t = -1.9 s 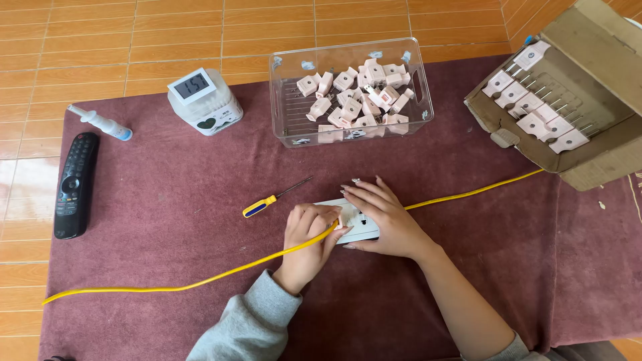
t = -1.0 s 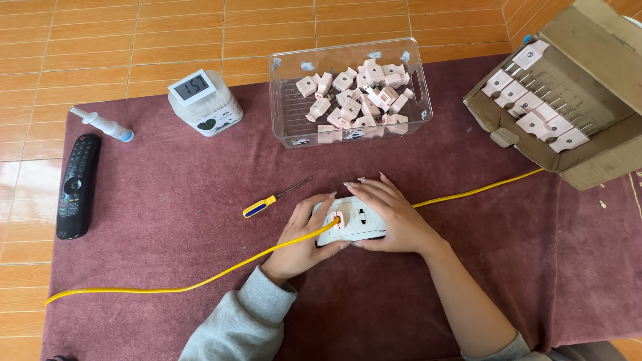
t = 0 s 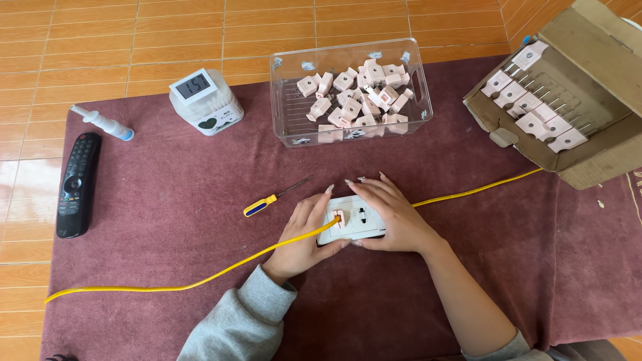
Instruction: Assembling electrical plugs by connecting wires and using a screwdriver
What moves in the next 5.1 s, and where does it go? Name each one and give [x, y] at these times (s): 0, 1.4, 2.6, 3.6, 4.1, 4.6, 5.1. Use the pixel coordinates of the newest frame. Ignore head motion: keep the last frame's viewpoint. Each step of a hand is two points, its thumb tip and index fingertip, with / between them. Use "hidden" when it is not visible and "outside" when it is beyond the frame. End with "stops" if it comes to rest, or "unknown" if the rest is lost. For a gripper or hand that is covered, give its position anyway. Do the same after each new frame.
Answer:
left hand: [346, 244]/[331, 187] [346, 245]/[338, 196] [347, 245]/[333, 188] [347, 245]/[334, 190] [347, 245]/[335, 191] [347, 246]/[338, 198] [347, 245]/[336, 192]

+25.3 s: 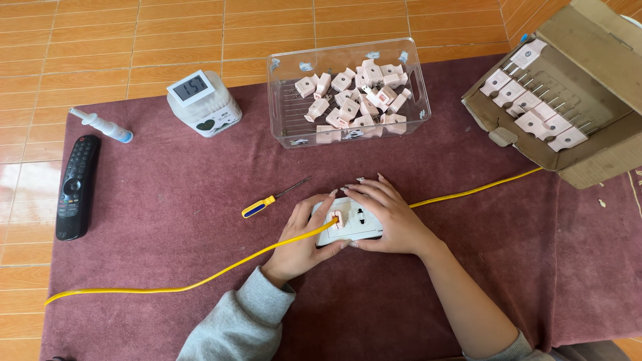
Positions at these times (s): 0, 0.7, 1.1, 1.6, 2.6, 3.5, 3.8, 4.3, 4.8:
pink plug with yellow cable: [336, 219] [336, 219] [336, 219] [336, 219] [336, 218] [368, 212] stops
left hand: [346, 244]/[335, 194] [345, 244]/[337, 198] [346, 244]/[337, 197] [346, 244]/[337, 198] [347, 244]/[335, 204] [349, 245]/[338, 196] [349, 246]/[339, 196] [356, 284]/[337, 259] [467, 321]/[471, 281]
right hand: [350, 245]/[345, 192] [351, 246]/[344, 192] [351, 245]/[345, 192] [351, 246]/[344, 191] [333, 227]/[329, 206] [364, 221]/[364, 205] [364, 223]/[364, 205] [470, 153]/[447, 138] [440, 148]/[436, 141]

